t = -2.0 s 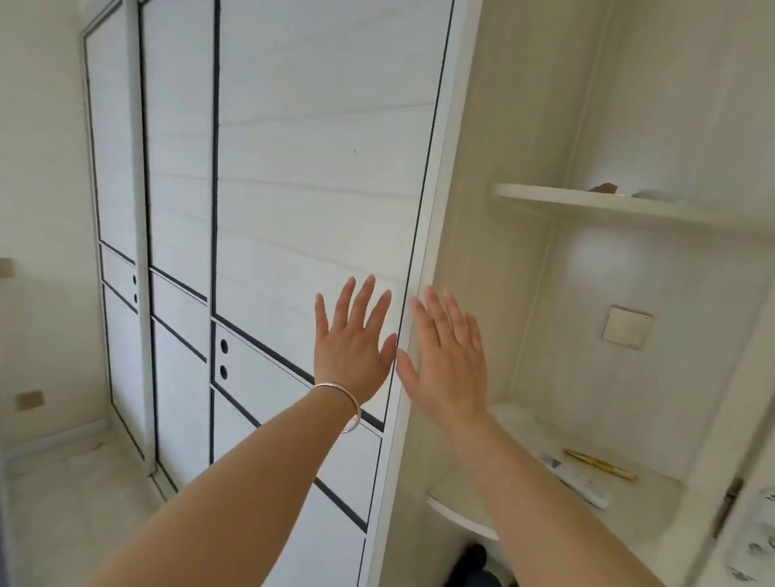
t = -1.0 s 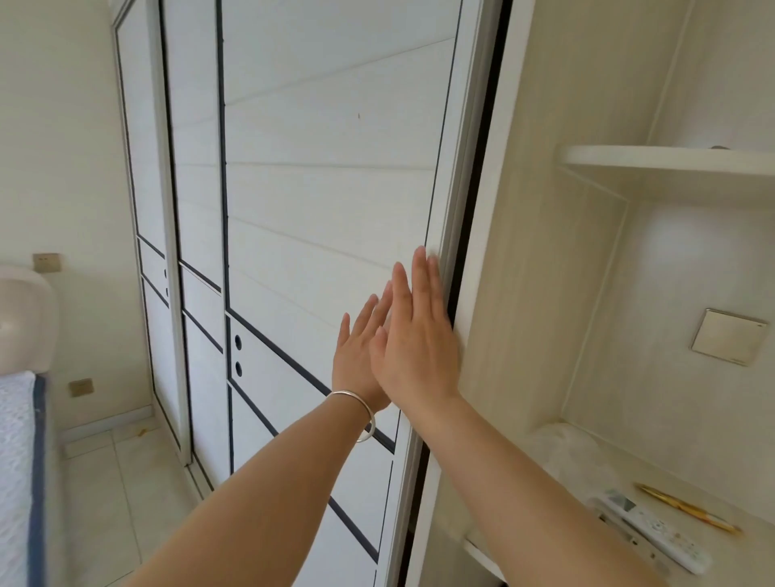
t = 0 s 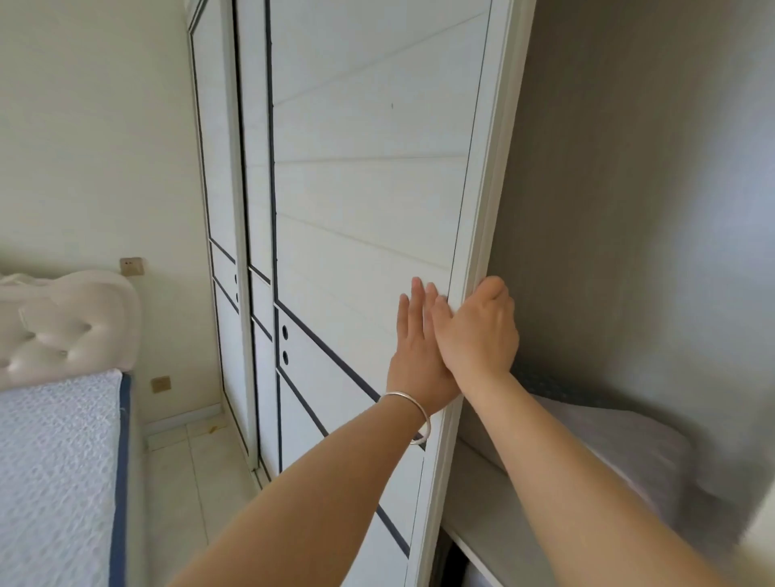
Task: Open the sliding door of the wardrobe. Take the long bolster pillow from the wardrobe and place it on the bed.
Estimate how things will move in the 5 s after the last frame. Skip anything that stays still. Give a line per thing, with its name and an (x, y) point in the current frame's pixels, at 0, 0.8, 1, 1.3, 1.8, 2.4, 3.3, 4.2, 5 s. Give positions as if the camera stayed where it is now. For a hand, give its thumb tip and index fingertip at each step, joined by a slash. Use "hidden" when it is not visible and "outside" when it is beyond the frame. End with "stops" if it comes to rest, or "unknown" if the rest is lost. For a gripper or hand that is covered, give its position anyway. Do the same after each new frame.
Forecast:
white sliding wardrobe door with black trim: (358, 242) (301, 229) (296, 229) (291, 225) (283, 222) (279, 221) (323, 316) stops
long pink bolster pillow with gray quilted patch: (587, 430) (587, 430) (587, 430) (587, 430) (587, 430) (587, 430) (479, 364) (452, 374) (464, 384)
left hand: (477, 347)/(441, 284) (369, 295)/(334, 249) (356, 288)/(325, 248) (340, 283)/(317, 245) (328, 278)/(310, 244) (325, 274)/(311, 249) (437, 365)/(440, 347) (424, 357)/(404, 358) (413, 366)/(410, 393)
right hand: (439, 287)/(476, 290) (338, 251)/(368, 256) (326, 245)/(354, 250) (316, 241)/(343, 244) (307, 244)/(332, 244) (302, 244)/(328, 241) (496, 374)/(507, 370) (442, 379)/(450, 397) (506, 378)/(498, 397)

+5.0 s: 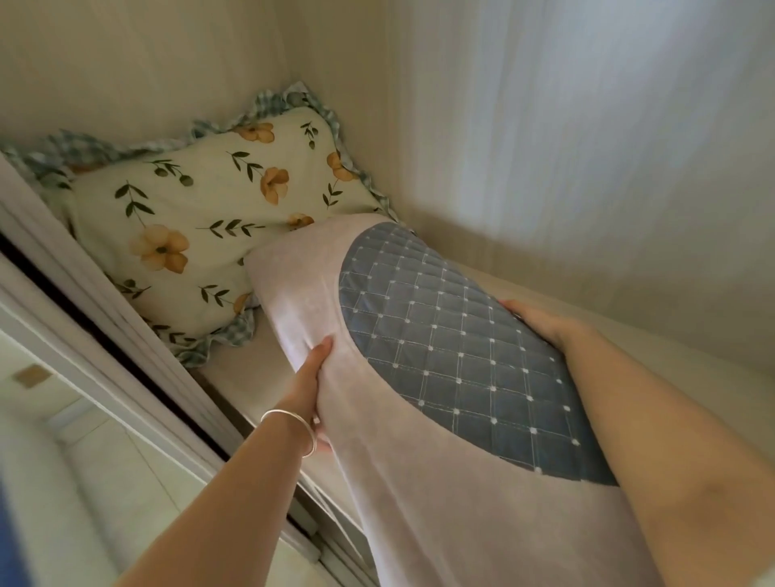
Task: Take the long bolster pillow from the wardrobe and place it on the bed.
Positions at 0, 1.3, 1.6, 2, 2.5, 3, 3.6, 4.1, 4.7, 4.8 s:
long pink bolster pillow with gray quilted patch: (454, 405) hidden hidden hidden outside outside outside outside outside outside

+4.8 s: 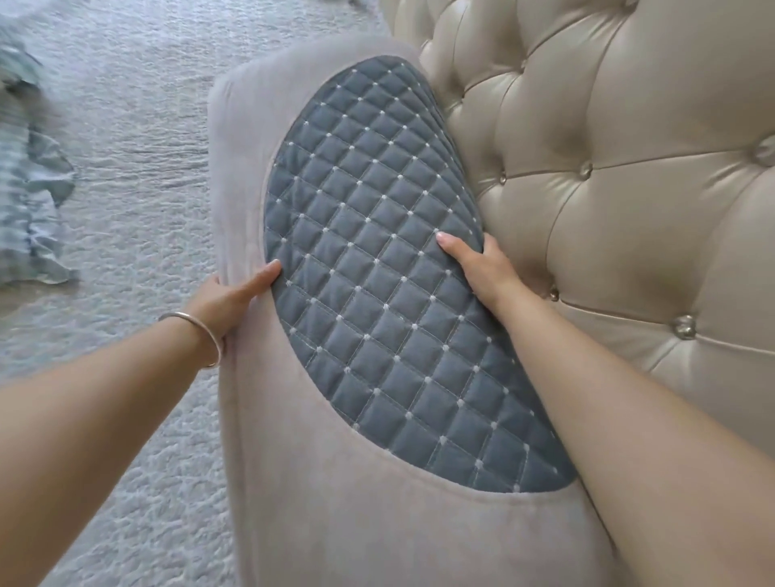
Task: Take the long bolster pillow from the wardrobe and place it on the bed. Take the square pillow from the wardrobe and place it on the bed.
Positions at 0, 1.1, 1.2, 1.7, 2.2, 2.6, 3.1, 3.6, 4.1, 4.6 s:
long pink bolster pillow with gray quilted patch: (375, 303) (349, 275) (349, 275) (349, 275) (349, 275) (349, 275) (349, 275) (349, 275) (349, 275) hidden
left hand: (283, 262)/(266, 276) (302, 324)/(268, 295) (288, 348)/(269, 312) unknown
right hand: (435, 233)/(461, 231) (446, 339)/(438, 345) (416, 357)/(410, 370) unknown

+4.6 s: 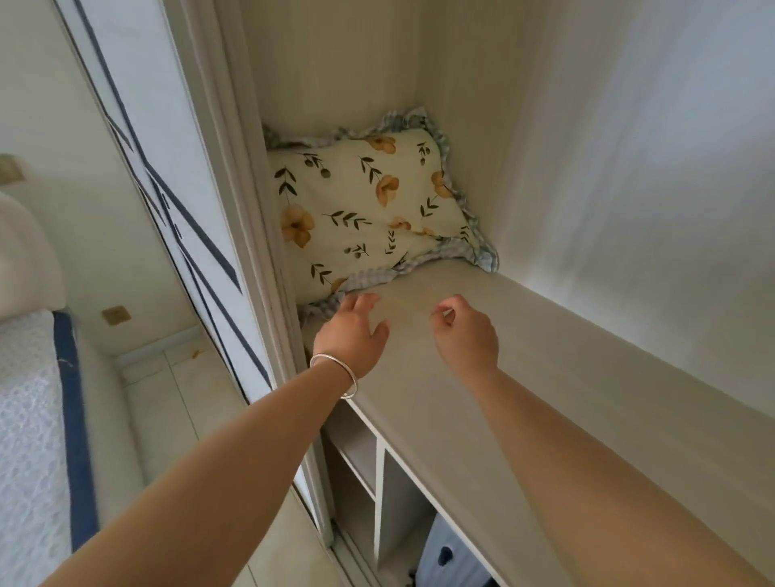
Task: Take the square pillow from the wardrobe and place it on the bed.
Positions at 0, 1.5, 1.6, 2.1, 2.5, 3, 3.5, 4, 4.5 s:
floral pillow with checked ruffle: (351, 218) (359, 202) (360, 202) (383, 203) (428, 220) (546, 150) (563, 154) (547, 118) (443, 71)
left hand: (385, 316)/(377, 295) (355, 172)/(305, 147) (361, 174)/(309, 159) (385, 193)/(350, 166) (422, 188)/(405, 175) (426, 138)/(422, 124) (417, 132)/(422, 163) (377, 82)/(338, 71) (100, 121)/(125, 54)
right hand: (438, 309)/(437, 308) (415, 243)/(412, 246) (414, 243)/(411, 247) (429, 249)/(426, 252) (492, 282)/(497, 271) (615, 217)/(574, 228) (682, 137)/(673, 147) (741, 83)/(716, 73) (768, 107)/(739, 103)

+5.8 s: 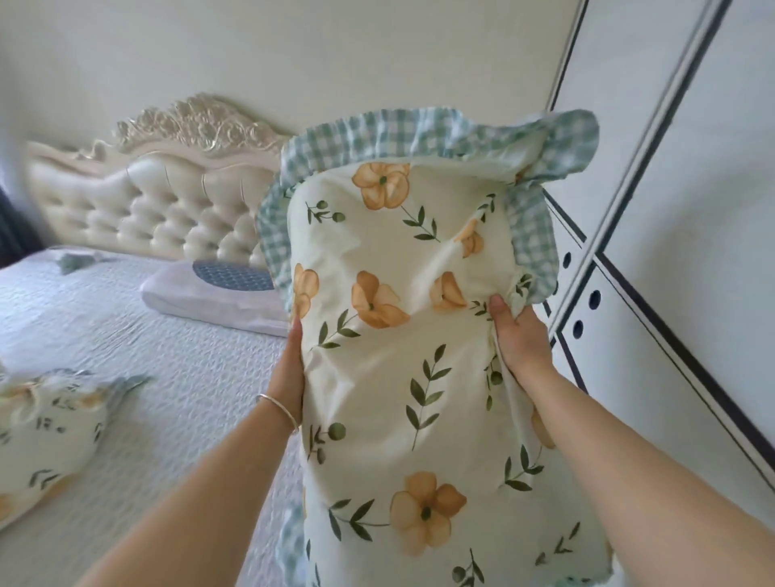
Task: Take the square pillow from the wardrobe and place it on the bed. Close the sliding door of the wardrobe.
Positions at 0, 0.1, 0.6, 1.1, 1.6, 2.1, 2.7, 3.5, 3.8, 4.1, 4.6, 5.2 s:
floral pillow with checked ruffle: (418, 369) (411, 350) (346, 286) (315, 265) (282, 259) (257, 267) (256, 277) (249, 274) stops
left hand: (305, 311)/(343, 316) (306, 318)/(319, 332) (267, 301)/(261, 302) (255, 279)/(252, 290) (253, 251)/(237, 274) (248, 255)/(213, 270) (244, 268)/(214, 283) (272, 240)/(257, 242) (291, 241)/(285, 241) (326, 226)/(323, 226) (361, 247)/(350, 234) (428, 299)/(426, 277)
right hand: (495, 292)/(499, 292) (473, 277)/(476, 285) (384, 222)/(395, 245) (330, 233)/(334, 234) (290, 239)/(285, 229) (263, 249)/(258, 241) (269, 255)/(267, 250) (292, 240)/(289, 241) (320, 235)/(317, 236) (349, 227)/(348, 228) (385, 254)/(384, 248) (453, 309)/(460, 297)

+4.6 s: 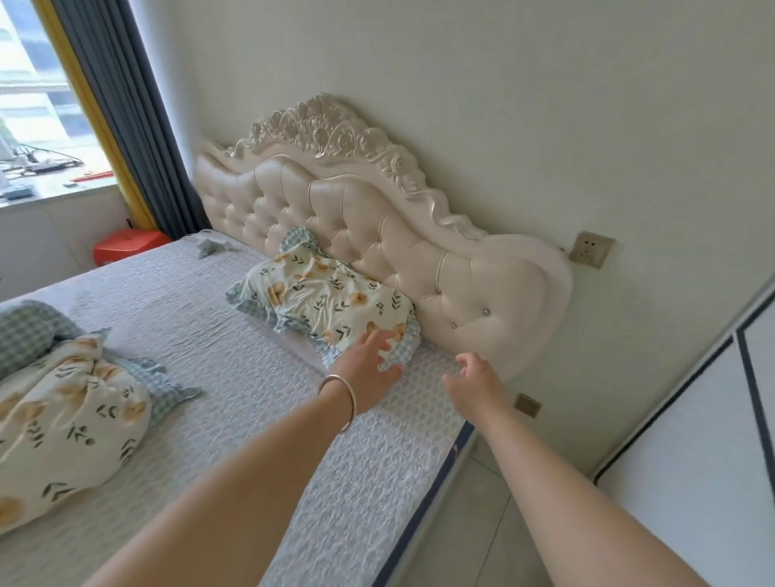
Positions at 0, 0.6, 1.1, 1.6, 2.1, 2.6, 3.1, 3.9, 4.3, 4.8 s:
left hand: (401, 361)/(395, 331) outside/(468, 537) unknown
right hand: (448, 373)/(456, 353) outside unknown

